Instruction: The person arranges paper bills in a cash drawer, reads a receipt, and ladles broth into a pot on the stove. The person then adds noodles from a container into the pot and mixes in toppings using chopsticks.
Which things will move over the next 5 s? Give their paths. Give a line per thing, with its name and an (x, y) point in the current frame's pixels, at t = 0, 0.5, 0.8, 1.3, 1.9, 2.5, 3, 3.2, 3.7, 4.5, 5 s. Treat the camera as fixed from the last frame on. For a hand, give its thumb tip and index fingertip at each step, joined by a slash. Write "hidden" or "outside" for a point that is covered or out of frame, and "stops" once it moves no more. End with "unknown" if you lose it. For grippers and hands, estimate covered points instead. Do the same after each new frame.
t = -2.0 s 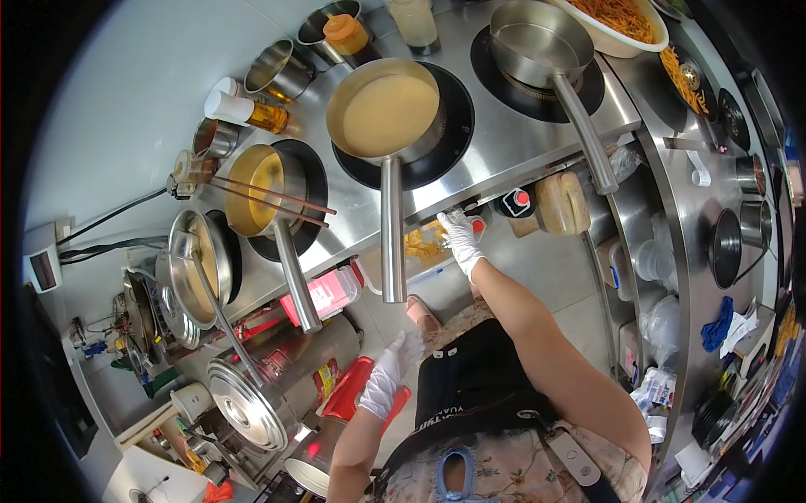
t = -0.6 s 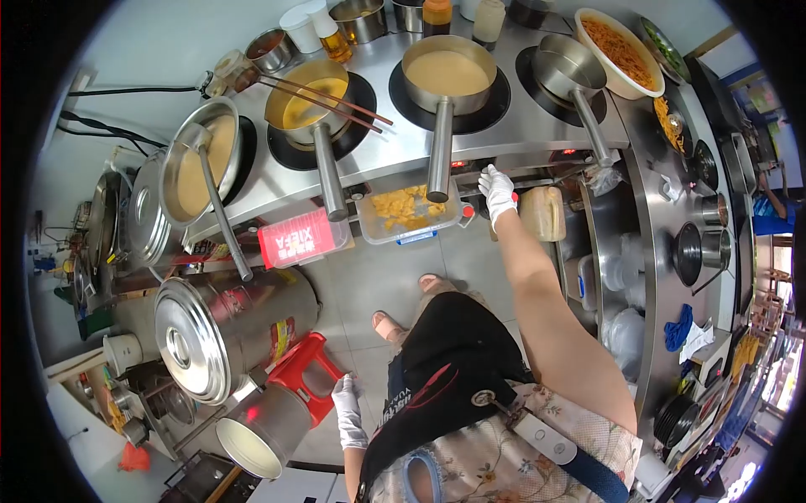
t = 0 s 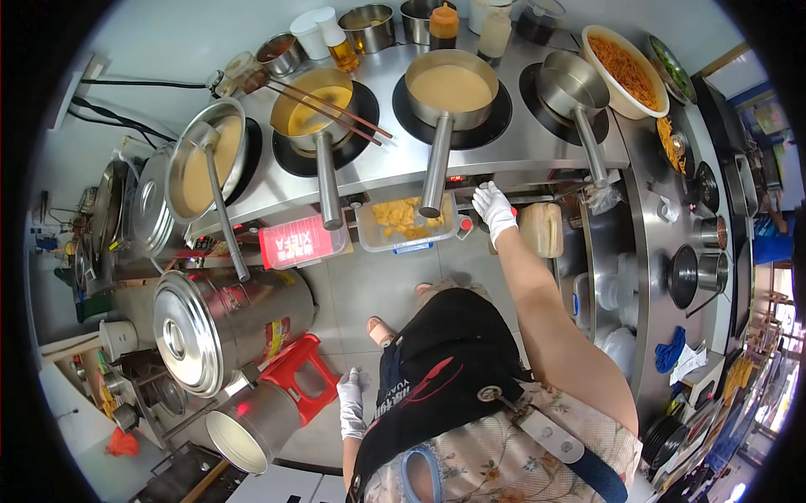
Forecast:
bunch of white rice noodles: hidden hidden hidden hidden (245, 414) (197, 469) (242, 407) (246, 406) (207, 463) (179, 501) (178, 498)
left hand: (352, 369)/(360, 369) (345, 404)/(350, 407) (262, 460)/(266, 457) (240, 416)/(233, 419) (246, 414)/(247, 413) (198, 473)/(195, 466) (243, 408)/(244, 407) (246, 407)/(249, 408) (200, 463)/(194, 463) outside (167, 501)/(161, 496)
right hand: (491, 180)/(480, 185) (421, 263)/(424, 274) (339, 306)/(344, 312) (289, 393)/(291, 389) (282, 396)/(284, 391) (278, 404)/(281, 398) (303, 401)/(305, 394) (312, 401)/(315, 393) (303, 405)/(305, 397) (272, 431)/(272, 422) (225, 459)/(205, 443)

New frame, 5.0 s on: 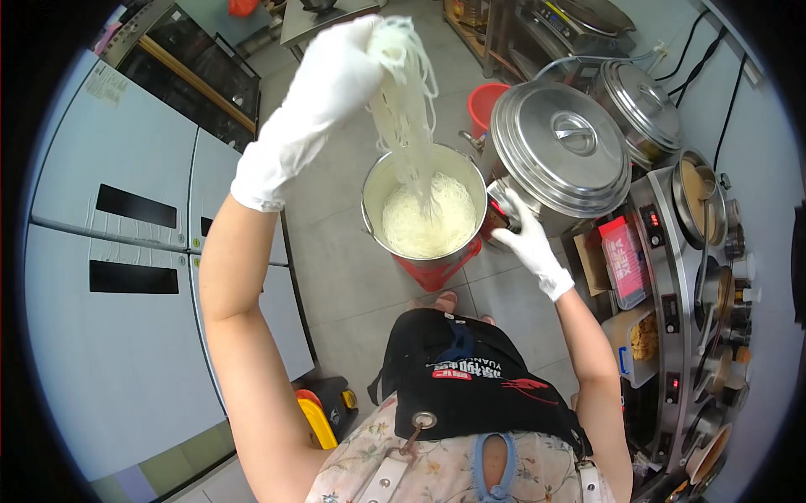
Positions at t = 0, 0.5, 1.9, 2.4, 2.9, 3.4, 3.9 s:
bunch of white rice noodles: (403, 94) (379, 75) (370, 161) (384, 149) (387, 122) (361, 56) (345, 76)
left hand: (389, 51)/(391, 32) outside (382, 172)/(378, 157) (393, 154)/(392, 143) (398, 124)/(399, 108) (359, 22)/(357, 7) (344, 37)/(349, 19)
right hand: (496, 234)/(508, 191) (411, 176)/(407, 172) (441, 195)/(442, 195) (404, 164)/(406, 165) (439, 134)/(434, 124) (410, 182)/(451, 120) (418, 153)/(421, 153)

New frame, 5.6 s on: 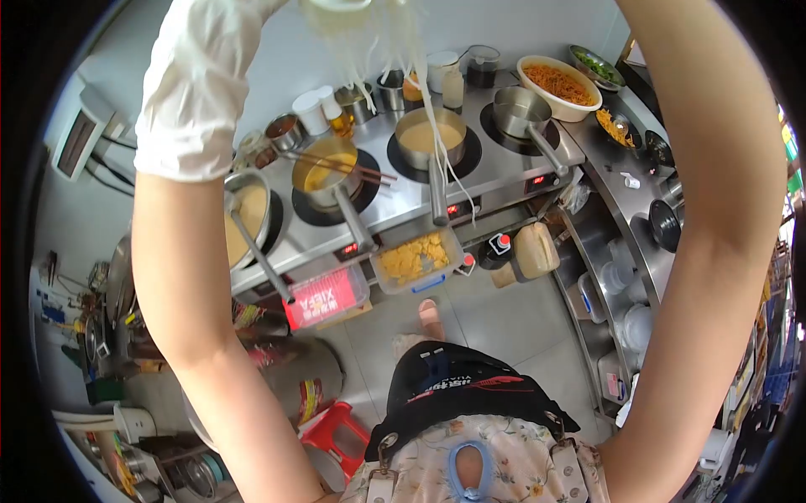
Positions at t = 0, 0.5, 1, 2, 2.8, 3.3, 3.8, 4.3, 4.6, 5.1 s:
bunch of white rice noodles: hidden hidden (424, 6) (424, 122) stops
pair of long brown chopsticks: (340, 167) (340, 167) (340, 167) (340, 167) (403, 57) (375, 50) (375, 46) (379, 49) (377, 52) (402, 44)

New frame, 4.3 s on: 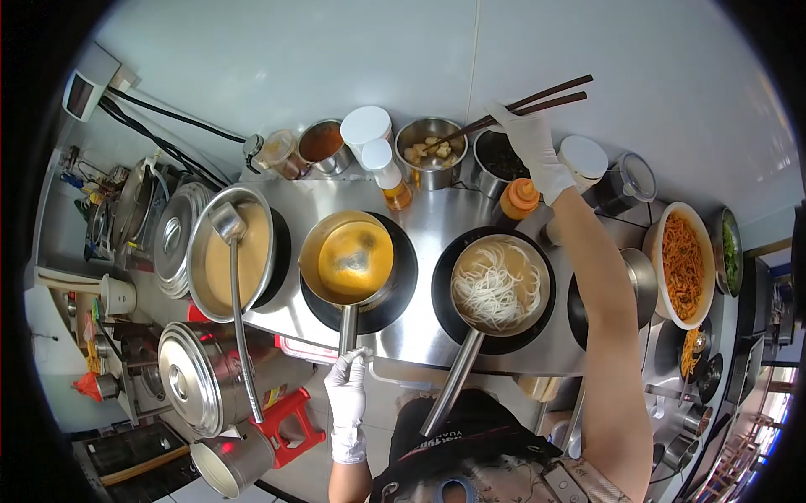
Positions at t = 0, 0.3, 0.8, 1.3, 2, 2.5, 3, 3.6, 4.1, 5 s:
pair of long brown chopsticks: (501, 117) (493, 127) (543, 160) (630, 295) (580, 170) (579, 173) (624, 190) (656, 319) (602, 387) (588, 423)
yellow tofu puff: (422, 148) (415, 153) (425, 149) (515, 258) stops
clump of dark wood ear mushroom strips: hidden hidden hidden hidden hidden (499, 162) (498, 145) (522, 199) (491, 260) (491, 260)
left hand: (360, 358)/(365, 352) (360, 357)/(365, 351) (362, 357)/(368, 352) (392, 355)/(397, 349) (388, 355)/(391, 351) (398, 347)/(404, 342) (405, 347)/(409, 342) (410, 359)/(415, 353) (460, 402)/(448, 367) (440, 397)/(434, 367)
right hand: (488, 108)/(490, 108) (478, 118)/(479, 118) (534, 141)/(527, 143) (635, 287)/(630, 281) (554, 162)/(555, 160) (561, 161)/(560, 160) (612, 174)/(606, 168) (679, 326)/(670, 316) (594, 375)/(593, 366) (591, 407)/(591, 399)

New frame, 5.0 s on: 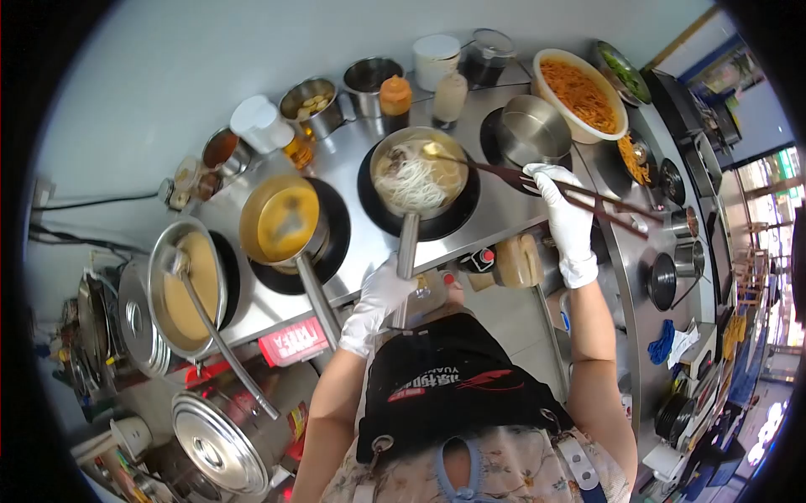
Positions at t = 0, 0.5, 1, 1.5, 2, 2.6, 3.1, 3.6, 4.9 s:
pair of long brown chopsticks: (544, 187) (517, 251) (622, 156) (614, 161) (619, 157) (627, 152) (621, 152) (624, 142) (511, 160)
small steel ladle: (642, 158) (642, 158) (642, 158) (632, 158) (635, 160) (658, 177) (661, 176) (663, 170) (672, 157)
scoop of yellow bamboo shoot strips: hidden hidden hidden hidden hidden (634, 160) (632, 154) (632, 149) (649, 142)
left hand: (416, 283)/(398, 263) (475, 212)/(489, 216) (631, 154)/(633, 163) (625, 169)/(624, 175) (627, 161)/(622, 170) (632, 158)/(629, 163) (626, 158)/(621, 163) (630, 155)/(623, 156) (517, 133)/(513, 130)
right hand: (539, 179)/(533, 174) (537, 241)/(530, 222) (658, 188)/(657, 185) (652, 191)/(649, 173) (655, 195)/(652, 180) (677, 183)/(670, 183) (686, 183)/(679, 180) (685, 179)/(679, 177) (706, 174)/(696, 168)

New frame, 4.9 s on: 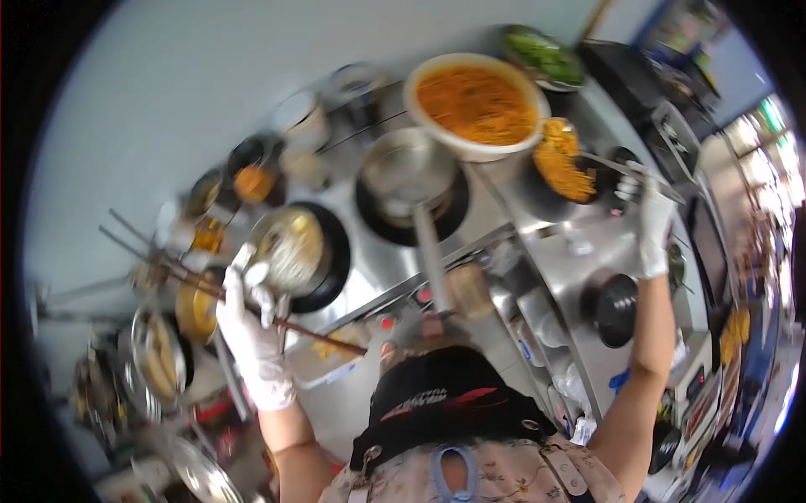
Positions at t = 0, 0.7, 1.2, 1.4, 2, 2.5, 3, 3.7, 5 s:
pair of long brown chopsticks: (233, 296) (186, 401) (209, 344) (230, 310) (327, 275) (348, 284) (288, 286) (292, 260) (302, 257)
small steel ladle: (592, 157) (300, 263) (474, 172) (608, 171) (577, 170) stops
scoop of yellow bamboo shoot strips: (559, 142) (304, 243) (303, 259) stops
left hand: (229, 269)/(249, 250) (179, 386)/(191, 370) (201, 320)/(215, 304) (221, 282)/(237, 267) (289, 220)/(319, 205) (322, 272)/(357, 255) (278, 366)/(272, 367) (284, 370)/(275, 369) (284, 369)/(277, 369)
right hand: (647, 170)/(631, 165) (329, 297)/(308, 288) (543, 211)/(523, 200) (627, 206)/(621, 196) (564, 236)/(560, 229) (371, 289)/(356, 285) (288, 294)/(282, 288) (292, 261)/(289, 255) (300, 260)/(293, 255)

